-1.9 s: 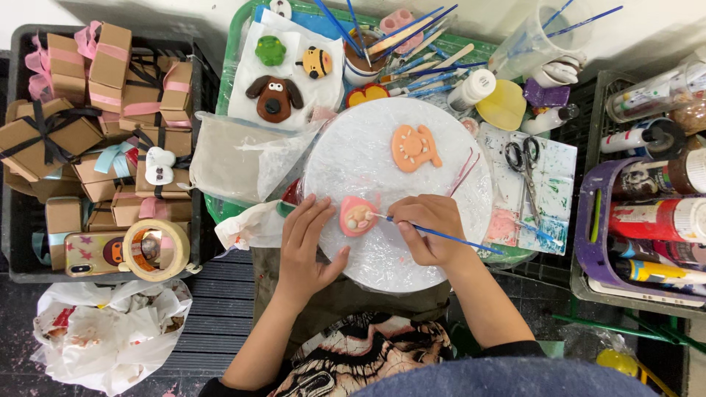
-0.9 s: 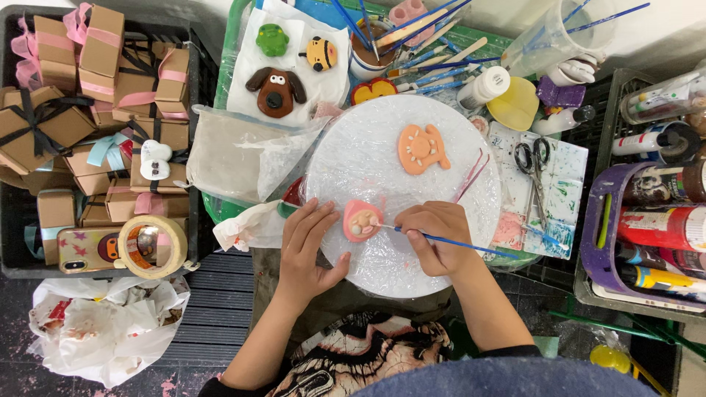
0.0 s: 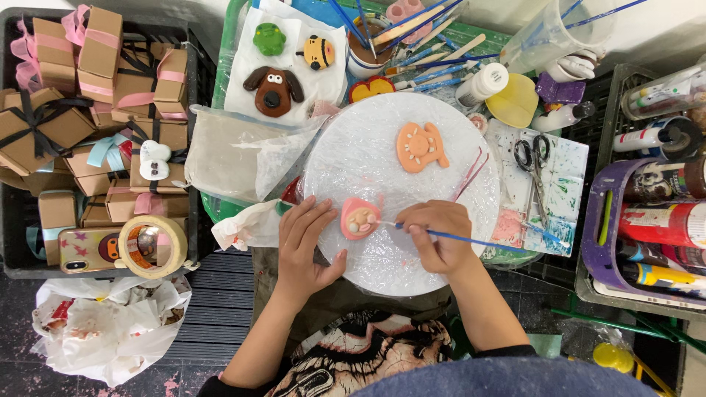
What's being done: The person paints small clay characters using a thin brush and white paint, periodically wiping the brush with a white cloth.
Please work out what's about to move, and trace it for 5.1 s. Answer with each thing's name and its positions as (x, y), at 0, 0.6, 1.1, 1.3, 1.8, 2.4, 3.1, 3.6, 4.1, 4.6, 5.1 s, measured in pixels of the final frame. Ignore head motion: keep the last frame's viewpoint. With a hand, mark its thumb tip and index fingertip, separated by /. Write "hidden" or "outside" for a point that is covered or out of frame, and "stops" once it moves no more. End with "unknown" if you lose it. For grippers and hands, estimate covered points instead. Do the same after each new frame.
thin blue paintbrush: (450, 236) (508, 240) (518, 266) (521, 276) (506, 265) (519, 263) (516, 262) (510, 257) (521, 255) (525, 243) (525, 237)
left hand: (342, 247)/(332, 213) (361, 309)/(362, 276) (378, 284)/(378, 273) (390, 280)/(393, 266) (393, 276)/(396, 263) stops
right hand: (410, 221)/(410, 223) (464, 223)/(472, 218) (495, 248)/(494, 250) (485, 248)/(488, 251) (467, 242)/(470, 245) (479, 240)/(481, 243) (481, 246)/(475, 244) (478, 243)/(472, 240) (488, 238)/(480, 236) (490, 230)/(482, 229) (484, 228)/(478, 223)

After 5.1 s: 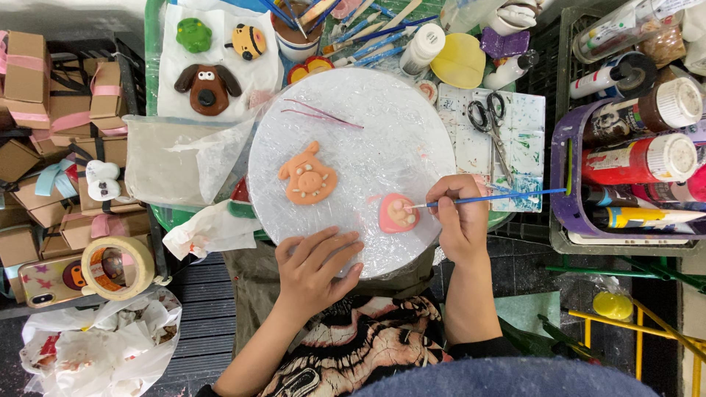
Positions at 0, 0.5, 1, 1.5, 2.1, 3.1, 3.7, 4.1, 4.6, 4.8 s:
thin blue paintbrush: (485, 198) (488, 195) (462, 229) (483, 218) (454, 212) (456, 214) (438, 145) (439, 142) (451, 136) (442, 139)
right hand: (445, 196)/(438, 192) (443, 191)/(439, 188) (419, 206)/(414, 203) (430, 202)/(429, 201) (406, 203)/(411, 201) (411, 203)/(418, 203) (405, 174)/(406, 182) (411, 162)/(410, 172) (418, 159)/(415, 172) (419, 161)/(416, 174)

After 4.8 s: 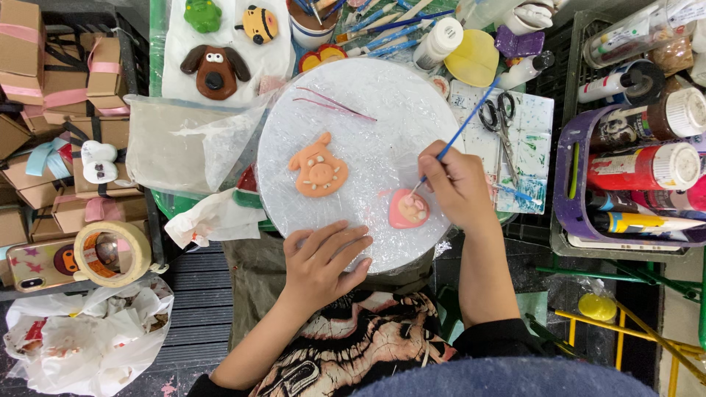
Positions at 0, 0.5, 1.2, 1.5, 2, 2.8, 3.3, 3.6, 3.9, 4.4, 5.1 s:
thin blue paintbrush: (455, 137) (503, 186) (411, 214) (389, 230) (383, 226) (391, 225) (382, 227) (385, 226) (394, 221) (378, 239) (373, 238)
left hand: (368, 254)/(367, 240) (288, 243)/(281, 234) (296, 238)/(276, 204) stops
right hand: (429, 158)/(426, 171) (465, 171)/(456, 168) (369, 198)/(375, 190) (351, 208)/(362, 202) (347, 206)/(356, 201) (353, 202)/(361, 197) (345, 205)/(352, 201) (349, 203)/(357, 199) (356, 199)/(365, 194) (348, 210)/(352, 206) (345, 209)/(348, 206)

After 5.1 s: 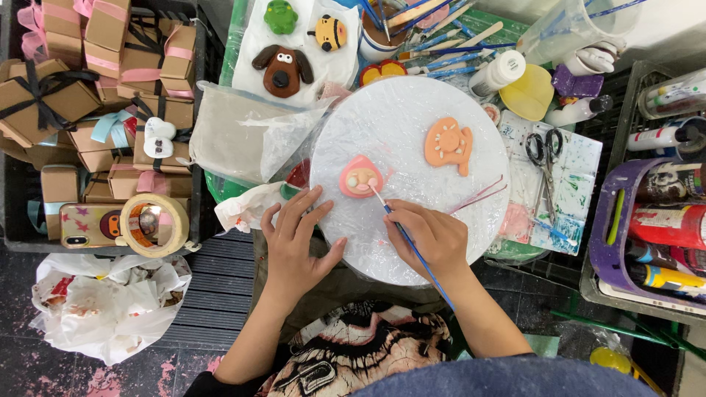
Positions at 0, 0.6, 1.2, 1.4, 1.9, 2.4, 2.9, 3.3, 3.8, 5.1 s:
thin blue paintbrush: (414, 248) (421, 250) (433, 240) (428, 236) (442, 235) (444, 231) (448, 225) (449, 227) (470, 264) (453, 257)
right hand: (390, 216)/(396, 213) (395, 216)/(401, 213) (401, 207)/(412, 204) (398, 209)/(406, 203) (403, 209)/(406, 203) (406, 207)/(405, 202) (414, 203)/(408, 198) (413, 205)/(411, 201) (433, 233)/(428, 231) (416, 229)/(414, 229)

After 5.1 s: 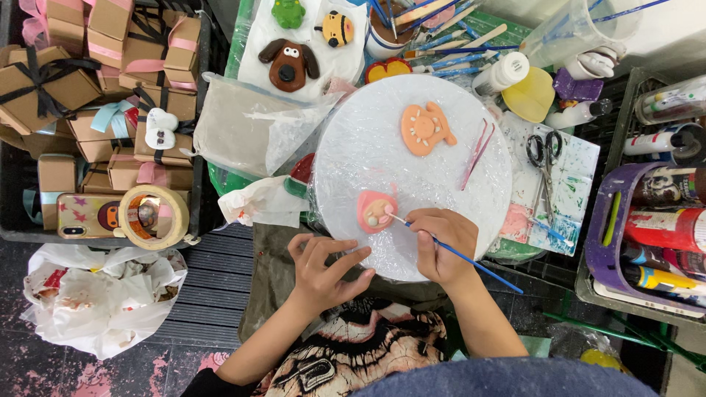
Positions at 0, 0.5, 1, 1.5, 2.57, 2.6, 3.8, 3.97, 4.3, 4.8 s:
thin blue paintbrush: (456, 253) (461, 246) (425, 146) (407, 148) (412, 144) (412, 144) (540, 160) (533, 161) (501, 172) (492, 184)
left hand: (372, 267)/(366, 251) (371, 266)/(364, 251) (373, 265)/(366, 251) (372, 266)/(367, 251) (372, 266)/(367, 252) (372, 266)/(367, 252) (332, 238)/(315, 210) (346, 241)/(333, 212) (359, 245)/(348, 209) (361, 244)/(350, 209)
right hand: (419, 224)/(417, 224) (426, 216)/(422, 218) (396, 176)/(397, 180) (386, 177)/(388, 179) (388, 171)/(390, 173) (388, 171)/(391, 173) (484, 155)/(482, 153) (468, 163)/(474, 158) (457, 157)/(465, 149) (450, 159)/(463, 153)

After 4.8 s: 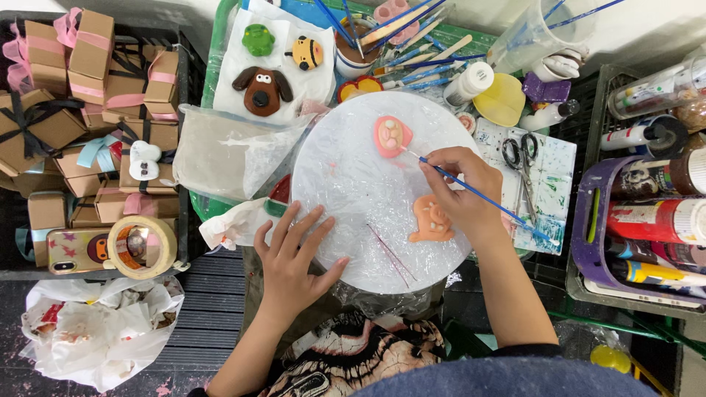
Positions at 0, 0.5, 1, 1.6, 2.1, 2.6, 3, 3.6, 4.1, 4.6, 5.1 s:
thin blue paintbrush: (466, 186) (434, 190) (420, 222) (390, 259) (381, 256) (377, 257) (373, 255) (378, 255) (372, 254) (379, 254) (380, 250)
left hand: (344, 256)/(330, 222) (354, 267)/(340, 237) (372, 300)/(367, 270) (364, 283)/(363, 266) (366, 294)/(360, 269) (365, 299)/(358, 270) stops
right hand: (423, 165)/(435, 159) (397, 167)/(410, 167) (391, 197)/(397, 191) (373, 235)/(381, 228) (366, 232)/(372, 225) (361, 232)/(367, 225) (361, 231)/(365, 226) (364, 231)/(368, 225) (360, 233)/(360, 227) (365, 230)/(368, 224) (366, 232)/(369, 226)

